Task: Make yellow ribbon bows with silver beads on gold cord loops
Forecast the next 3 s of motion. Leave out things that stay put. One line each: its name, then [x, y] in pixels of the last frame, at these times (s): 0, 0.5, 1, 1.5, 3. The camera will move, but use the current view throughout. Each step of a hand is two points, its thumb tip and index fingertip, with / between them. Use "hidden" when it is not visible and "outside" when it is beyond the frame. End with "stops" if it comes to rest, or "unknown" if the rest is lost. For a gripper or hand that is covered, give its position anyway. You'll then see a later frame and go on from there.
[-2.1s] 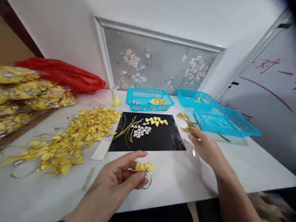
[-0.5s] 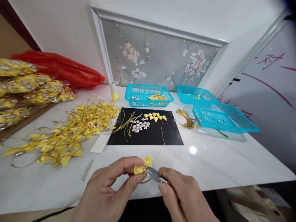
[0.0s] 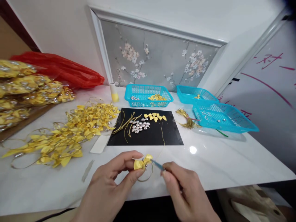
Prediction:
yellow bow with bead and gold loop: [143, 163] [143, 160] [147, 152] [140, 159] [110, 172]
metal thread snips: [160, 166] [191, 148] [195, 150] stops
left hand: [145, 165]/[140, 156] [144, 161]/[143, 161] [134, 151]/[138, 145] [146, 161]/[145, 165] [119, 177]/[123, 178]
right hand: [166, 171]/[159, 178] [187, 148]/[185, 141] [154, 156]/[151, 165] [153, 162]/[146, 168] [120, 184]/[103, 187]

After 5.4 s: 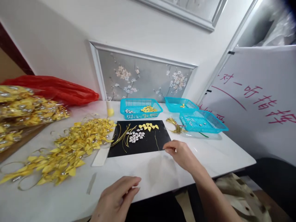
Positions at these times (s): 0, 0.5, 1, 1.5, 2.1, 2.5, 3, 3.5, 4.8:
needle with yellow thread: [156, 139] [156, 139] [155, 150] [142, 157] [133, 164] [135, 165] [135, 169] [147, 168] [158, 166]
right hand: [168, 150]/[162, 152] [153, 169]/[151, 176] [152, 158]/[152, 162] [142, 158]/[139, 158] [138, 164]/[134, 162] [141, 165]/[137, 162] [141, 163]/[136, 160] [143, 178]/[141, 189] [169, 168]/[166, 176]

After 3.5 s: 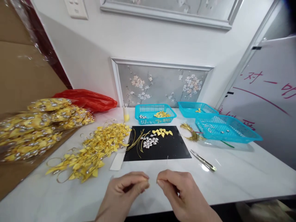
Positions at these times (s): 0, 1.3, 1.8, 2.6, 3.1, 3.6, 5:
needle with yellow thread: [162, 173] [174, 172] [245, 160] [193, 159] [173, 166] [173, 165] [157, 171]
yellow ribbon bow: [169, 133] [169, 133] [169, 133] [169, 133] [169, 133] [169, 129] [153, 171]
left hand: [150, 181]/[150, 189] [150, 194]/[141, 197] [155, 183]/[145, 187] [146, 156]/[148, 159] [162, 135]/[159, 134] [174, 125]/[173, 122] [152, 175]/[152, 168]
right hand: [159, 183]/[157, 194] [186, 176]/[184, 185] [251, 163]/[252, 163] [202, 154]/[200, 160] [188, 164]/[180, 167] [189, 163]/[180, 166] [169, 175]/[158, 170]

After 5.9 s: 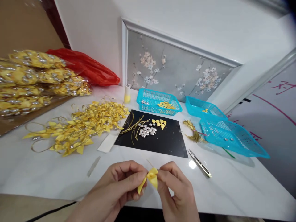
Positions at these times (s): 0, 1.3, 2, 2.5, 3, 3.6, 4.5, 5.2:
needle with yellow thread: [151, 165] [152, 167] [156, 173] [174, 182] [196, 194] [177, 181] [157, 168] hidden
yellow ribbon bow: [149, 178] [152, 181] [149, 169] [146, 159] stops
silver bead: hidden hidden hidden hidden hidden hidden [152, 162] [149, 167]
left hand: [146, 171]/[145, 174] [153, 176]/[151, 182] [149, 167]/[150, 173] [141, 158]/[146, 163] [141, 142]/[145, 146] [152, 138]/[151, 134] [158, 165]/[155, 159] [148, 169]/[155, 167]
right hand: [160, 176]/[148, 184] [157, 179]/[150, 185] [168, 178]/[161, 188] unknown

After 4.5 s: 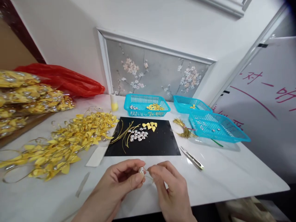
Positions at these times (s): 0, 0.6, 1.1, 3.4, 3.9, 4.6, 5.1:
needle with yellow thread: [148, 175] hidden hidden [180, 174] [150, 172] [147, 175] hidden
yellow ribbon bow: [138, 169] [138, 169] [138, 169] [140, 165] [142, 168] [141, 171] [142, 175]
silver bead: [142, 170] [140, 176] [142, 179] [138, 171] [141, 177] [141, 178] hidden
left hand: [147, 172]/[145, 165] [140, 177]/[147, 174] [140, 180]/[148, 179] [134, 165]/[136, 170] [141, 169]/[139, 166] [137, 174]/[138, 175] [135, 176]/[140, 177]
right hand: [156, 172]/[145, 175] [147, 177]/[141, 175] [148, 176]/[141, 179] [195, 183]/[193, 184] [161, 176]/[151, 174] [158, 179]/[149, 176] [160, 180]/[148, 178]

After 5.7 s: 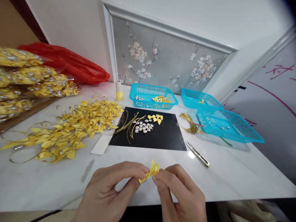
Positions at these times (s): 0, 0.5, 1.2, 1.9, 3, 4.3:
yellow ribbon bow: [149, 173] [148, 170] [146, 172] [145, 171] [139, 166] [140, 170]
left hand: [138, 173]/[148, 176] [140, 171]/[145, 172] [142, 173]/[147, 175] [141, 170]/[141, 172] [140, 166]/[141, 172] [144, 176]/[143, 166]
right hand: [162, 179]/[151, 178] [162, 177]/[148, 171] [159, 176]/[146, 174] [163, 175]/[156, 167] [161, 108]/[165, 115] [147, 163]/[149, 179]

